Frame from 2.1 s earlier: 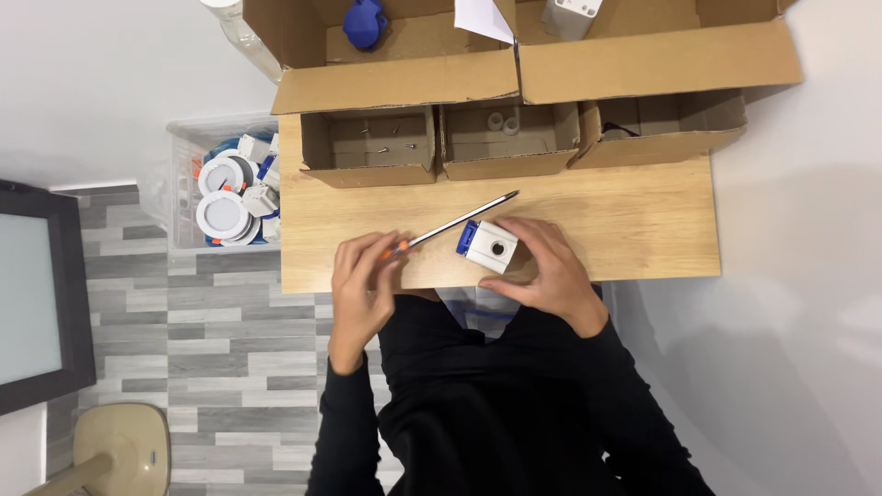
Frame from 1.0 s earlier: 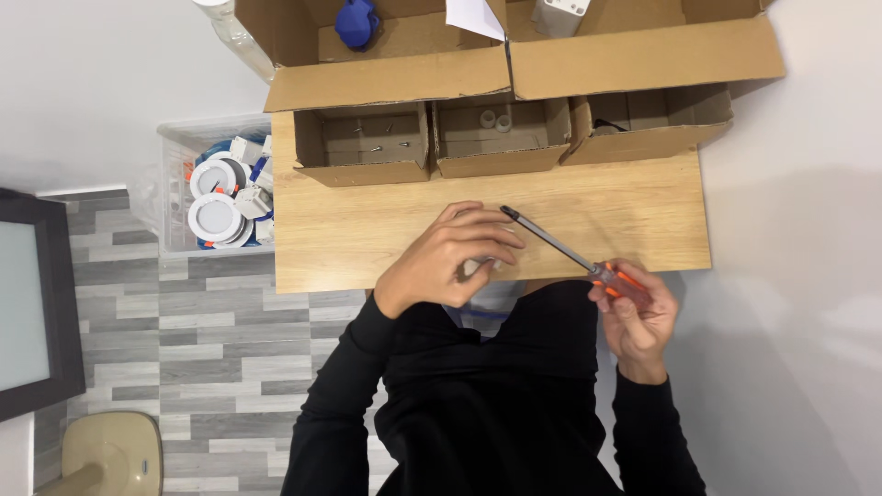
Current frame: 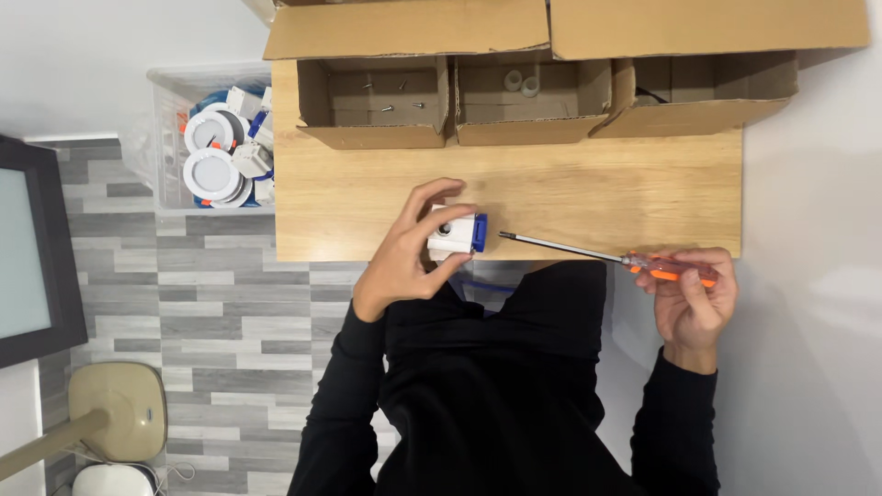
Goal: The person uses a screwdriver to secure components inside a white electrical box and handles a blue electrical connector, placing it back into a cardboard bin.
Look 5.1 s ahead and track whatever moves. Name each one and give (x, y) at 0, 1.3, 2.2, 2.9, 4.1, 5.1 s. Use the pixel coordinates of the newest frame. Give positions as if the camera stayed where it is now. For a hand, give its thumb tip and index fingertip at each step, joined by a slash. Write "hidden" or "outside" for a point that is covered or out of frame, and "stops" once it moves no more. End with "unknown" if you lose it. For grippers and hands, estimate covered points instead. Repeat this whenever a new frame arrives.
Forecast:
white electrical box with blue cap: (456, 231) (476, 219) stops
left hand: (472, 252)/(476, 211) (498, 240)/(497, 203) stops
right hand: (687, 269)/(682, 260) (681, 252)/(674, 260) (653, 277)/(670, 258) (656, 274)/(674, 250) (654, 271)/(665, 260) (670, 248)/(654, 260)

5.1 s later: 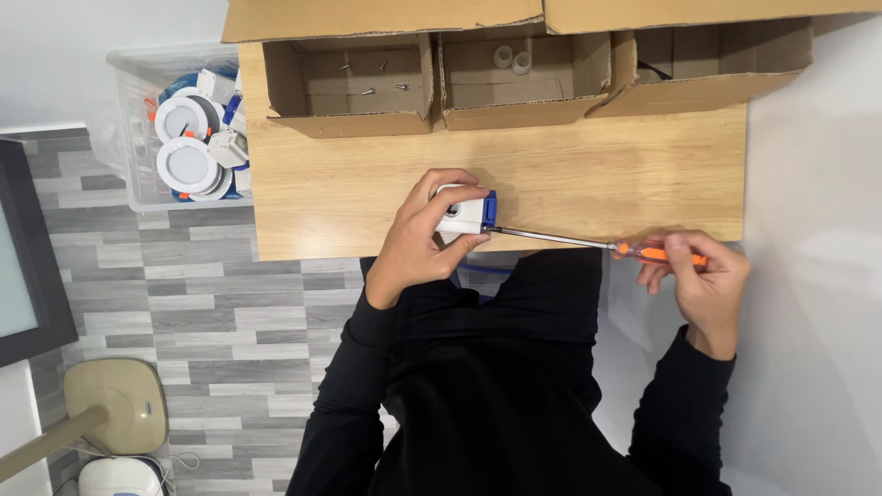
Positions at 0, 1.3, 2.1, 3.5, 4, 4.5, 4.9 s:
orange-handled screwdriver: (606, 245) (608, 248) (605, 250) (610, 252) (621, 250) (626, 246) (631, 245)
left hand: (490, 234)/(487, 193) (486, 229)/(485, 191) (486, 229)/(485, 192) (488, 228)/(485, 190) (499, 230)/(510, 225) (439, 157)/(458, 167) (434, 130)/(413, 110)
right hand: (670, 235)/(653, 246) (681, 231)/(652, 244) (666, 237)/(642, 251) (657, 269)/(666, 256) (675, 275)/(687, 261) (687, 272)/(696, 259) (697, 275)/(703, 257)

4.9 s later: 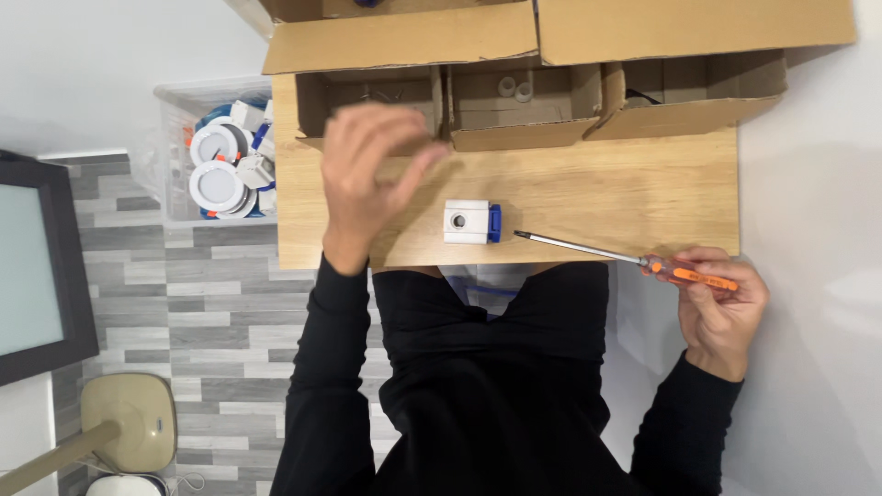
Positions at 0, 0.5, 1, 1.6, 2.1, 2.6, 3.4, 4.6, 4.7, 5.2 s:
orange-handled screwdriver: (633, 259) (642, 244) (633, 253) (624, 255) (618, 260) stops
left hand: (445, 148)/(427, 131) (511, 252)/(494, 201) (500, 246)/(495, 219) (512, 253)/(500, 218) (510, 250)/(505, 215) stops
right hand: (697, 287)/(703, 271) (714, 268)/(723, 252) (716, 262)/(715, 255) (702, 262)/(703, 256) (685, 256)/(677, 266) (673, 273)/(670, 242) (670, 255)/(654, 262) (656, 278)/(671, 256) (677, 258)/(658, 254) (660, 280)/(673, 266)

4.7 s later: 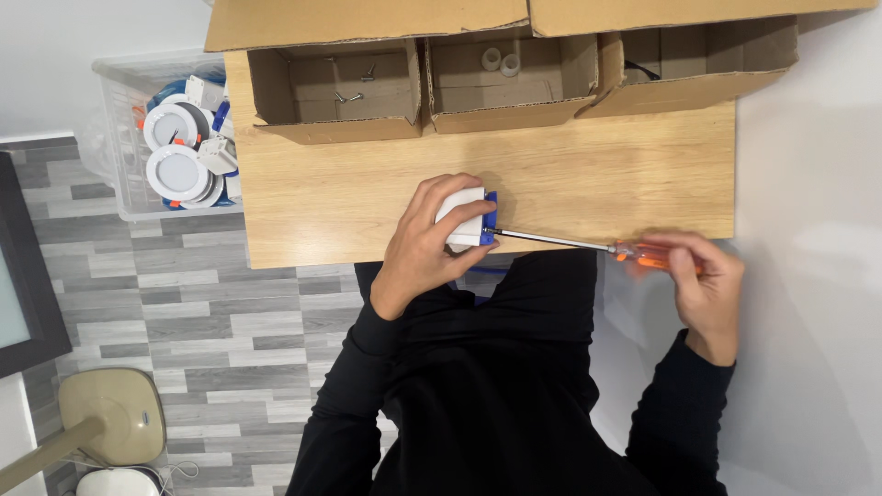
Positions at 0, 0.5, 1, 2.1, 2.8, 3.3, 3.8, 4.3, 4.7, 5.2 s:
orange-handled screwdriver: (605, 247) (607, 246) (609, 245) (608, 246) (609, 251) (609, 247) (609, 250) (612, 253) (618, 253) (628, 249)
left hand: (499, 238)/(491, 205) (500, 238)/(492, 203) (499, 242)/(492, 203) (485, 232)/(491, 205) (485, 232)/(491, 205) (487, 232)/(491, 205) (487, 232)/(491, 205) (494, 232)/(493, 212) (504, 238)/(497, 228) (444, 162)/(419, 157)
right hand: (671, 245)/(649, 239) (652, 267)/(666, 253) (659, 254)/(663, 244) (681, 241)/(659, 233) (682, 242)/(657, 237) (653, 269)/(672, 253) (653, 270)/(667, 260) (653, 280)/(671, 276) (662, 280)/(684, 278) (674, 276)/(697, 275)

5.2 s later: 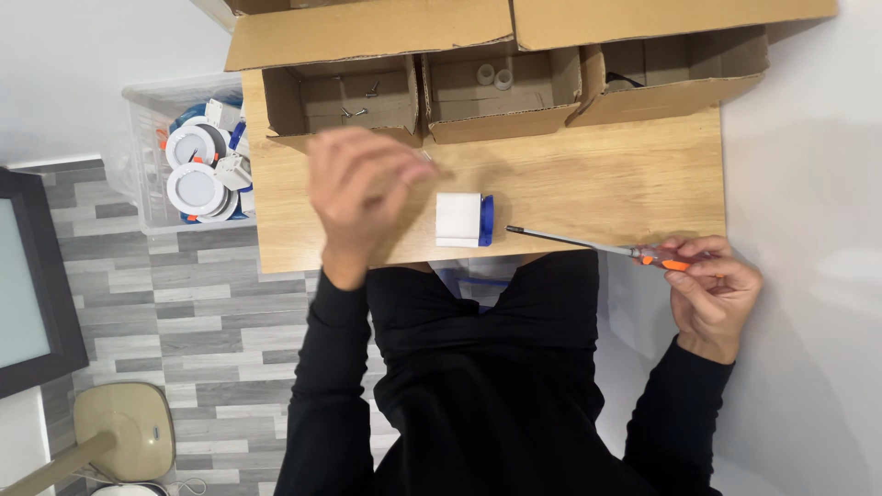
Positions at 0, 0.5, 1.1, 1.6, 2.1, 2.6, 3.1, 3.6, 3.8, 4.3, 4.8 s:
orange-handled screwdriver: (623, 251) (636, 244) (634, 247) (630, 250) (625, 255) (620, 252) (612, 251) (607, 261) stops
left hand: (440, 165)/(417, 161) (455, 185)/(434, 166) (503, 242)/(488, 195) (506, 244)/(491, 218) (503, 245)/(491, 229) (502, 245)/(497, 227) stops
right hand: (669, 277)/(691, 275) (716, 262)/(711, 248) (727, 260)/(710, 248) (725, 256)/(719, 249) (718, 261)/(713, 255) (709, 257)/(705, 248) (681, 253)/(683, 246) (673, 245)/(658, 257) (663, 262)/(666, 252) (666, 245)/(657, 255) (677, 253)/(655, 239)

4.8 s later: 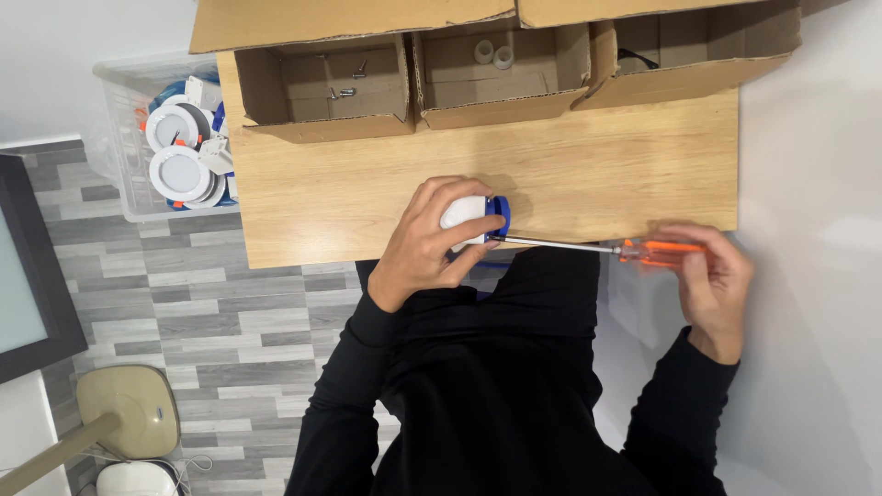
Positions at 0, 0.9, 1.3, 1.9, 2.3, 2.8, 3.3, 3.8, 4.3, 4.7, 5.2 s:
orange-handled screwdriver: (609, 248) (615, 250) (611, 248) (612, 246) (617, 244) (616, 243) (611, 248) (616, 245) (627, 250) (632, 252) (643, 250)
left hand: (497, 238)/(501, 223) (495, 237)/(501, 221) (498, 237)/(502, 222) (499, 237)/(503, 220) (497, 237)/(502, 220) (489, 237)/(502, 220) (489, 236)/(500, 221) (491, 236)/(500, 221) (500, 236)/(498, 221) (490, 235)/(482, 224) (352, 77)/(327, 106)
right hand: (686, 249)/(662, 231) (674, 253)/(680, 240) (674, 232)/(657, 239) (684, 225)/(658, 235) (667, 259)/(684, 245) (667, 245)/(669, 240) (669, 236)/(654, 238) (666, 265)/(679, 263) (676, 273)/(695, 276) (684, 275)/(704, 276) (698, 274)/(716, 270)

